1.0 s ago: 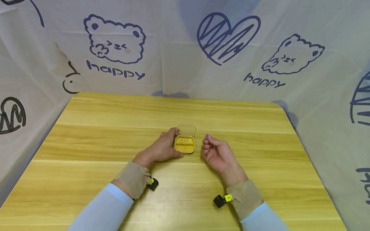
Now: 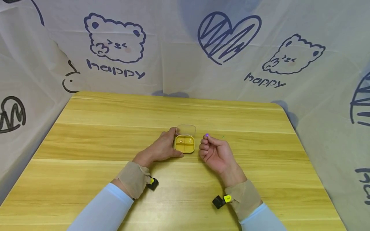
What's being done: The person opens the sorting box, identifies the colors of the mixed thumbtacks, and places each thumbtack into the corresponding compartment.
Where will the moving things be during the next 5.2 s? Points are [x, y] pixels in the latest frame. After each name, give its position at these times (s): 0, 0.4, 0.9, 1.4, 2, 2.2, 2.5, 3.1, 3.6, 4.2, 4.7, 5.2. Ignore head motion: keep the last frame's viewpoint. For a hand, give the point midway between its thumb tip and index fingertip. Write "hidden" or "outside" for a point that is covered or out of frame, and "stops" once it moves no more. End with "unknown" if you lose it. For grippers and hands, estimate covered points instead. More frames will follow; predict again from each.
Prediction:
purple thumbtack: [207, 135] [198, 133] [187, 140] [184, 144] [180, 150] stops
right hand: [205, 135] [197, 134] [187, 139] [183, 146] [184, 143] [191, 139] [208, 132] [224, 133] [222, 134] stops

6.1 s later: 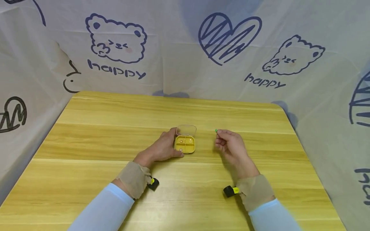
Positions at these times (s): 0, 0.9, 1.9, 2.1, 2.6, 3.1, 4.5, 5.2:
green thumbtack: [216, 131] [215, 134] [210, 133] [206, 132] [197, 136] hidden [191, 149] [191, 149]
right hand: [214, 131] [212, 135] [209, 134] [205, 134] [196, 136] [193, 142] [197, 128] [195, 128]

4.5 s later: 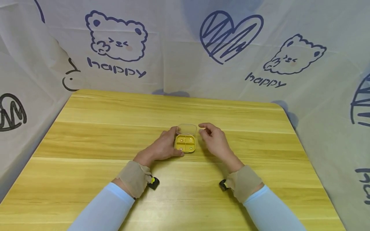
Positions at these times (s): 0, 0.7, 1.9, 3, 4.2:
right hand: [198, 127] [196, 127] [192, 140] stops

